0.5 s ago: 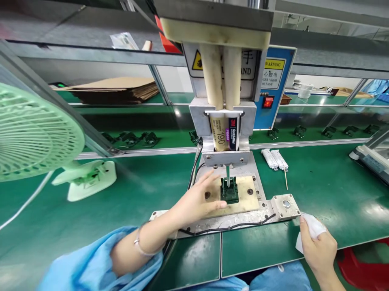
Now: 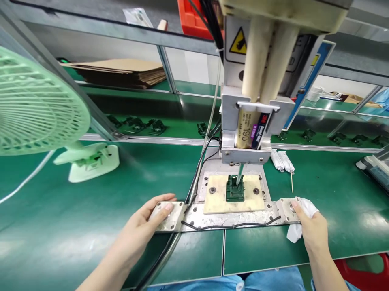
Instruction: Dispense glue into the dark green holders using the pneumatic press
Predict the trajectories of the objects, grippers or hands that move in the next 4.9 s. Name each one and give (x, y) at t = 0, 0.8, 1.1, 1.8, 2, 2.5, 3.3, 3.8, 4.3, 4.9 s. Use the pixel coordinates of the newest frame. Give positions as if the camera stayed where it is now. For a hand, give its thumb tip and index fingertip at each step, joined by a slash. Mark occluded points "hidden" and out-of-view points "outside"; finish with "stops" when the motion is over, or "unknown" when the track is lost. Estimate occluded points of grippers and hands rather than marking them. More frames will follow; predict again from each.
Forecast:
dark green plastic holder: (235, 189) (235, 189) (235, 189) (235, 189) (235, 189) (235, 189) (235, 189) (235, 189) (235, 189) (230, 202)
left hand: (174, 202)/(174, 197) (172, 202)/(172, 199) (174, 201)/(173, 199) (173, 202)/(172, 199) (173, 202)/(173, 199) (174, 201)/(172, 199) (175, 201)/(172, 199) (174, 202)/(170, 200) (216, 201)/(207, 179) (243, 201)/(239, 196)

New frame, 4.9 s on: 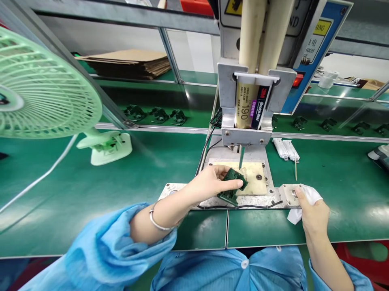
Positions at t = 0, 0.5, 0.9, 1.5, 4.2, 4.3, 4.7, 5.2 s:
dark green plastic holder: (232, 185) (240, 241) (241, 261) (244, 268) (207, 116) stops
dark green plastic holder: (178, 117) (178, 117) (178, 117) (178, 117) (175, 156) (171, 163) (207, 183) (239, 173)
white wiping cloth: (306, 200) (264, 256) outside outside hidden hidden (313, 219) (313, 218)
left hand: (244, 184)/(241, 180) (255, 278)/(260, 230) (246, 290)/(259, 243) outside/(244, 243) (176, 160)/(176, 158) (171, 166)/(173, 161) (204, 177)/(202, 164) (243, 180)/(238, 163)
right hand: (296, 188)/(300, 193) (251, 273)/(261, 274) (266, 289)/outside (254, 288)/outside unknown

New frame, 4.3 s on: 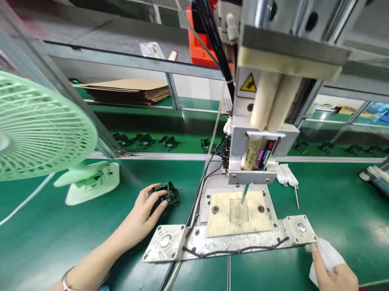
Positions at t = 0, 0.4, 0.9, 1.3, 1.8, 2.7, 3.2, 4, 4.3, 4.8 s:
dark green plastic holder: (167, 196) (210, 223) (243, 207) (240, 212) (240, 204) stops
white wiping cloth: hidden (326, 257) (326, 256) (327, 255) (326, 252) (313, 232) (313, 231) (316, 231) (313, 233) (317, 233)
left hand: (167, 200)/(168, 194) (208, 217)/(203, 198) (248, 215)/(241, 194) (228, 226)/(220, 186) (246, 215)/(243, 193) (180, 222)/(178, 216) (180, 223)/(178, 218) (181, 221)/(178, 219) (180, 223)/(178, 221) (178, 224)/(176, 221)

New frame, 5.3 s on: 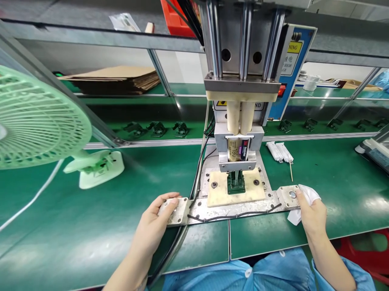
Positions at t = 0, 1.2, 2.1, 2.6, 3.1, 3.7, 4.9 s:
dark green plastic holder: (236, 183) (236, 183) (230, 199) (244, 258) (242, 276) (250, 285) (207, 128)
white wiping cloth: (305, 200) (306, 199) (311, 198) (270, 276) (316, 289) outside hidden
left hand: (180, 197)/(179, 196) (183, 194)/(177, 190) (242, 193)/(239, 196) (258, 289)/(264, 243) outside/(240, 251) outside/(244, 265) (213, 129)/(202, 119)
right hand: (296, 190)/(297, 194) (296, 189)/(298, 194) (302, 190)/(304, 191) (260, 275)/(267, 288) (295, 290)/(300, 285) outside unknown

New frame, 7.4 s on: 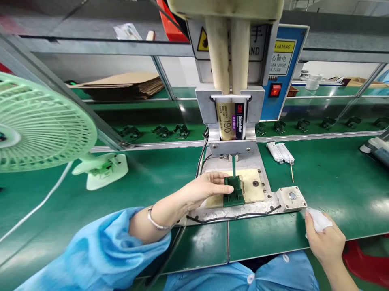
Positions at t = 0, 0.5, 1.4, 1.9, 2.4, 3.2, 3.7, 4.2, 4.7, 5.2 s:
white wiping cloth: (318, 221) (321, 222) (305, 201) (303, 200) (305, 201) stops
left hand: (235, 191)/(233, 181) (221, 192)/(213, 161) (173, 199)/(176, 199) (171, 199)/(176, 198) (171, 200)/(176, 199) (173, 201)/(177, 199) (173, 201)/(177, 200) (174, 201)/(178, 200) (173, 200)/(176, 200) (216, 193)/(209, 169)
right hand: (307, 214)/(308, 217) (310, 212)/(311, 216) (293, 191)/(297, 194) (293, 189)/(296, 195) (292, 191)/(297, 199) (293, 191)/(298, 196) (293, 192)/(299, 196) (294, 193)/(301, 198) (294, 192)/(299, 195) (294, 191)/(299, 194)

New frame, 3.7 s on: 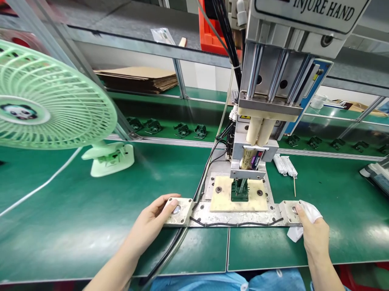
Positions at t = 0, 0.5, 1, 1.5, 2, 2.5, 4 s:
dark green plastic holder: (239, 190) (239, 190) (239, 190) (239, 190) (239, 194) (224, 236) (218, 126)
left hand: (179, 200)/(181, 199) (180, 200)/(181, 200) (180, 199)/(180, 199) (224, 197)/(218, 173) (247, 192)/(244, 189) (232, 240)/(229, 218) (221, 131)/(216, 121)

